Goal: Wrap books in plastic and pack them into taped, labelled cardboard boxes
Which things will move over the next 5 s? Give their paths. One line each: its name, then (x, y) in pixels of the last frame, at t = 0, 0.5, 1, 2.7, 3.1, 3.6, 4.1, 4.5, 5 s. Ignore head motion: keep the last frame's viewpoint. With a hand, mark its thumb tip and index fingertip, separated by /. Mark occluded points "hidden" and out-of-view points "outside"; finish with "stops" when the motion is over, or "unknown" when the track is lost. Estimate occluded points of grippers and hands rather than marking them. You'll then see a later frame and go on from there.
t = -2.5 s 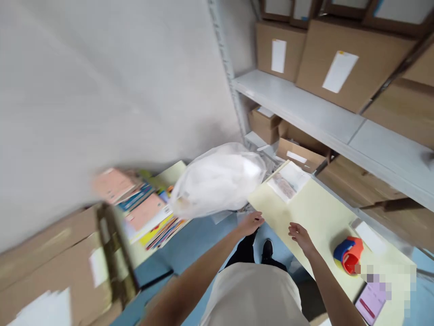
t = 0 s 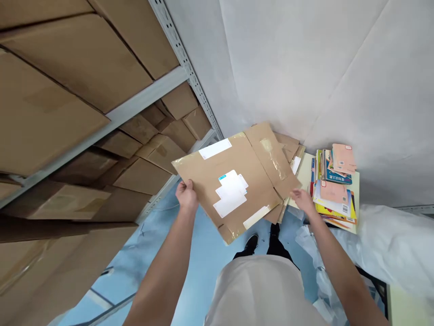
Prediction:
brown cardboard box with white labels: (236, 179) (252, 189) outside outside outside outside outside outside outside
left hand: (191, 178)/(189, 183) (207, 166)/(199, 164) outside outside outside outside outside outside outside
right hand: (287, 192)/(290, 192) (375, 251)/(409, 231) unknown

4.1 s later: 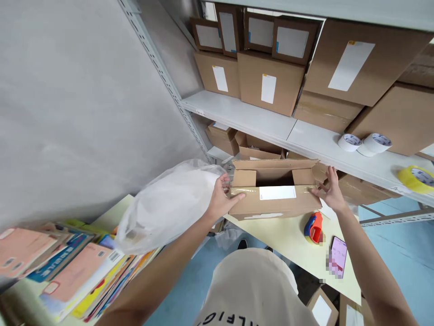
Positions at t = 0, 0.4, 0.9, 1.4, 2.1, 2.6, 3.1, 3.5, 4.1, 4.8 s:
brown cardboard box with white labels: (275, 190) (275, 191) (273, 196) (273, 197) (273, 202) (270, 196) (267, 191) (268, 192) (268, 207) (260, 207)
blue and orange tape dispenser: (314, 227) (314, 227) (314, 227) (314, 227) (314, 227) (314, 227) (314, 227) (314, 226) (304, 195) (288, 194)
left hand: (242, 193)/(228, 175) (241, 188)/(240, 181) (238, 182)/(232, 176) unknown
right hand: (311, 185)/(324, 165) (309, 177)/(300, 173) (305, 184)/(300, 179) (304, 187)/(300, 182) (302, 193)/(299, 186) (295, 184)/(293, 177) (315, 192)/(315, 185) (302, 226)/(308, 224) (317, 193)/(311, 190) (288, 186)/(288, 188)

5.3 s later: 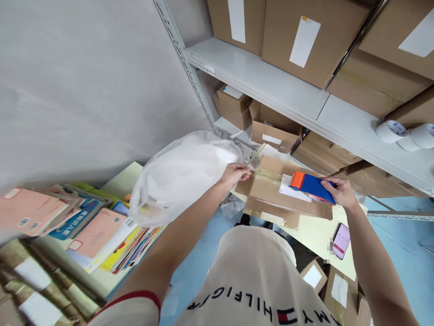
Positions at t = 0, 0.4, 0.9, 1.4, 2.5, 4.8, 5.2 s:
brown cardboard box with white labels: (285, 193) (286, 194) (290, 194) (303, 192) (301, 186) (291, 195) (289, 195)
blue and orange tape dispenser: (313, 187) (311, 187) (313, 187) (357, 199) (346, 203) (340, 229) (340, 229)
left hand: (251, 168)/(249, 171) (255, 174)/(250, 169) (276, 198)/(268, 163) (275, 206)/(271, 168) (323, 220)/(326, 198) (269, 180)/(265, 161) (243, 211)/(246, 193)
right hand: (320, 182)/(317, 183) (317, 182)/(314, 183) (318, 182)/(314, 183) (355, 193)/(350, 194) (331, 194)/(333, 195) (315, 218)/(326, 207) (298, 248)/(303, 232)

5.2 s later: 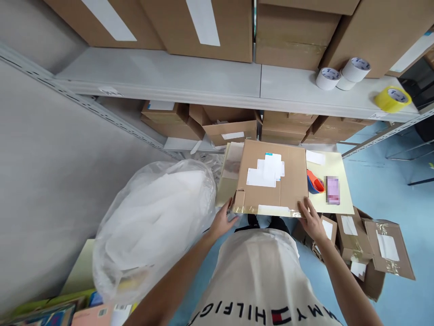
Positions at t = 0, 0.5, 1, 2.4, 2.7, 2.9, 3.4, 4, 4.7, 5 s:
brown cardboard box with white labels: (273, 178) (274, 180) (272, 165) (285, 164) (286, 163) (289, 165) (287, 167) (290, 167) (289, 169) (290, 178)
plastic-wrapped book: (233, 160) (233, 160) (233, 160) (233, 160) (233, 160) (233, 160) (239, 160) (239, 158) (206, 108) (282, 142)
left hand: (239, 216)/(234, 198) (217, 164)/(217, 165) (241, 164)/(239, 156) (261, 186)/(244, 157) (260, 187)/(241, 160) (261, 188)/(242, 162) (229, 173)/(225, 170) (232, 169)/(229, 166) (181, 133)/(153, 125) (254, 144)/(249, 134)
right hand: (302, 217)/(300, 202) (323, 160)/(324, 159) (299, 167)/(292, 151) unknown

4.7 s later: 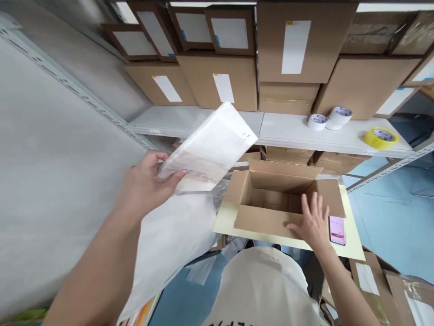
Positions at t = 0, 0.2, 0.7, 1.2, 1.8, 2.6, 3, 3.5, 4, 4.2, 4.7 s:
brown cardboard box with white labels: (281, 199) (284, 209) (281, 204) (281, 198) (279, 201) (276, 190) (276, 192) (276, 190) (279, 190) (277, 191) (275, 192)
plastic-wrapped book: (209, 149) (269, 175) (283, 198) (273, 196) (273, 196) hidden hidden hidden hidden hidden hidden
blue and orange tape dispenser: (320, 221) (320, 221) (320, 221) (320, 221) (320, 221) (320, 221) (320, 221) (320, 221) (337, 198) (344, 189) (290, 179)
left hand: (187, 168)/(171, 162) (243, 176)/(241, 168) (268, 197)/(274, 186) (220, 187)/(223, 183) (241, 215)/(249, 201) (245, 194)/(237, 180) (243, 196)/(242, 177) (273, 205)/(271, 179) (270, 207)/(269, 182) (266, 204)/(267, 183) (266, 185)/(269, 180)
right hand: (285, 220)/(299, 196) (300, 223)/(323, 203) (299, 223)/(322, 202) (333, 207)/(345, 199) (320, 221)/(310, 207) (308, 174)/(312, 164) (304, 189)/(301, 186) (326, 194)/(323, 192) unknown

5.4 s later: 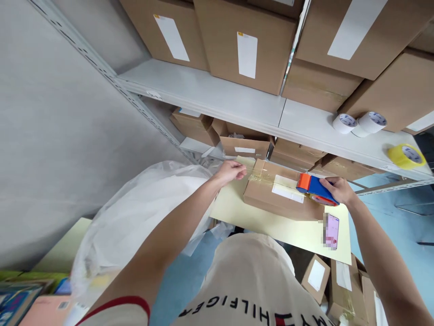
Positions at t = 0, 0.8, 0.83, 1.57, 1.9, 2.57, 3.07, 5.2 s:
brown cardboard box with white labels: (285, 190) (285, 191) (285, 191) (285, 189) (267, 184) (264, 184) (264, 179) (265, 191)
blue and orange tape dispenser: (317, 189) (310, 189) (309, 189) (341, 202) (325, 199) (338, 205) (337, 209) (309, 220)
right hand: (315, 177)/(325, 190) (310, 181)/(322, 194) (310, 180)/(321, 194) (343, 197)/(352, 209) (323, 193)/(329, 205) (309, 197)/(312, 200) (339, 213)/(339, 215) unknown

